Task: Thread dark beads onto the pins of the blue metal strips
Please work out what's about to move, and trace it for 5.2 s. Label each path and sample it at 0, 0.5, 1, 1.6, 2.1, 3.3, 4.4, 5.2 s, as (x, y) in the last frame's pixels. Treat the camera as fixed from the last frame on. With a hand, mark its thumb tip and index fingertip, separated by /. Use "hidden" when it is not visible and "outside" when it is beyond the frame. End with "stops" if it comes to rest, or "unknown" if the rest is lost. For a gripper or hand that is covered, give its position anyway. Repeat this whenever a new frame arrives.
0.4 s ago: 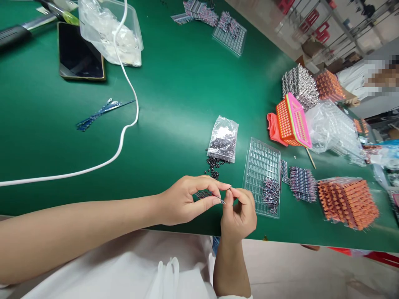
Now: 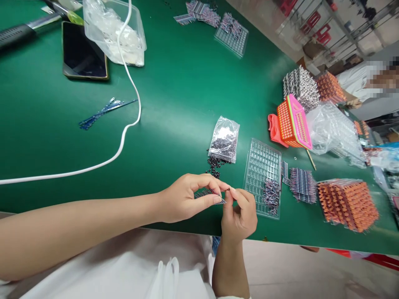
blue metal pin strip: (204, 194) (210, 203) (212, 201) (212, 200) (211, 203) (208, 200) stops
left hand: (219, 198)/(220, 200) (222, 195)/(218, 196) (221, 200)/(219, 202) (221, 198)/(218, 199) (223, 197)/(218, 196) (221, 189)/(215, 190) (220, 192)/(216, 194) (222, 190)/(217, 189)

